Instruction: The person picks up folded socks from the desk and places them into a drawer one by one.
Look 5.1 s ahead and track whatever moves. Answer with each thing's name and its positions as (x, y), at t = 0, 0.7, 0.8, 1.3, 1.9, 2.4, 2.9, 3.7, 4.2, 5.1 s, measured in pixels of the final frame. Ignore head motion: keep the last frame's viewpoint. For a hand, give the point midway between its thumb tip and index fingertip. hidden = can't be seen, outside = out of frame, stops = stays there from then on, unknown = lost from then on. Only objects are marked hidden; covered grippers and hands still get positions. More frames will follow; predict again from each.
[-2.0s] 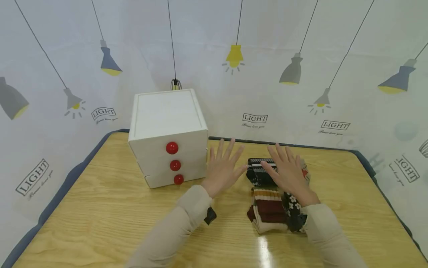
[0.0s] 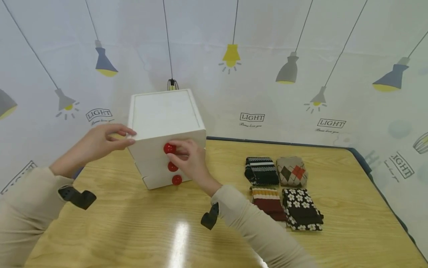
white drawer with red knob: (169, 144) (169, 147) (169, 150) (172, 175) (175, 194) (176, 200) stops
right hand: (171, 148) (170, 152) (170, 155) (176, 181) (181, 201) (182, 207) (217, 199) (303, 184) (300, 190) (302, 193)

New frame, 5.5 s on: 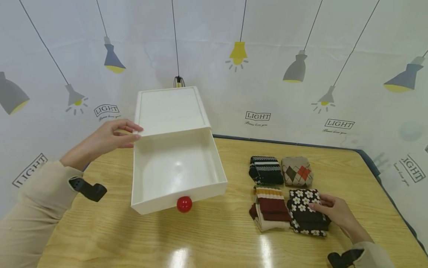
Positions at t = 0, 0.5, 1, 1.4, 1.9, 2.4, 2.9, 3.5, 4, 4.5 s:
dark floral folded socks: (308, 212) (310, 214) (316, 214) (318, 196) (284, 156) (218, 140) (182, 151) (160, 170) (162, 172) (165, 175)
right hand: (310, 195) (312, 198) (320, 200) (321, 180) (289, 140) (226, 124) (187, 134) (168, 150) (167, 150) (171, 146)

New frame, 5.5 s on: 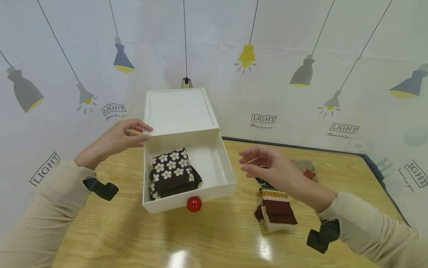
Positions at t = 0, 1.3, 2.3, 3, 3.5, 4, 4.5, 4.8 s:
maroon folded socks with striped cuff: (277, 211) (277, 211) (277, 210) (277, 210) (279, 212) (279, 214) (282, 205) (283, 191)
right hand: (241, 160) (281, 190) (279, 194) (279, 196) (280, 195) (282, 196) (285, 185) (283, 172)

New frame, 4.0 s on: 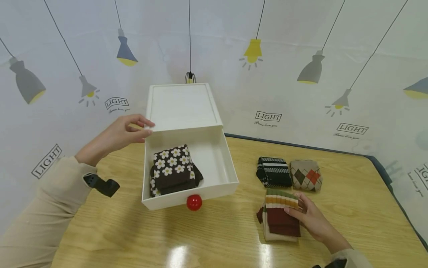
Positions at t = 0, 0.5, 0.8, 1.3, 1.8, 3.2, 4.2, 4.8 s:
maroon folded socks with striped cuff: (282, 216) (284, 207) (287, 193) (268, 165) (226, 145) (205, 159) (211, 161) (210, 161)
right hand: (285, 196) (288, 186) (287, 173) (270, 140) (229, 125) (206, 145) (206, 138) (209, 127)

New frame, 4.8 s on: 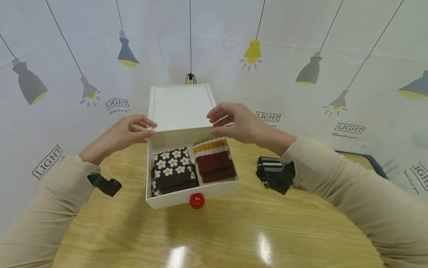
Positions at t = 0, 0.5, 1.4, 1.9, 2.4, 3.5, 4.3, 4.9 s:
white drawer with red knob: (194, 194) (194, 194) (194, 194) (194, 193) (192, 189) (188, 150) (187, 140) (187, 139)
right hand: (211, 126) (223, 138) (207, 202) (201, 201) (197, 196) (192, 154) (190, 142) (194, 146)

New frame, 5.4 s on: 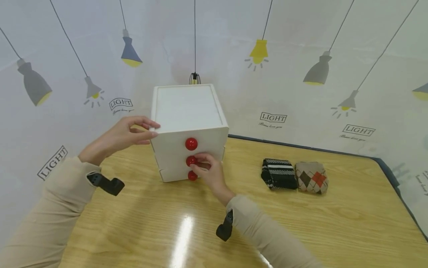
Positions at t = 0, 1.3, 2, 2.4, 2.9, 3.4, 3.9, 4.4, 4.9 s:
white drawer with red knob: (190, 159) (193, 196) (196, 213) stops
right hand: (194, 159) (197, 200) (200, 217) (212, 222) (296, 177) (314, 168) (316, 169) (314, 173) (313, 174)

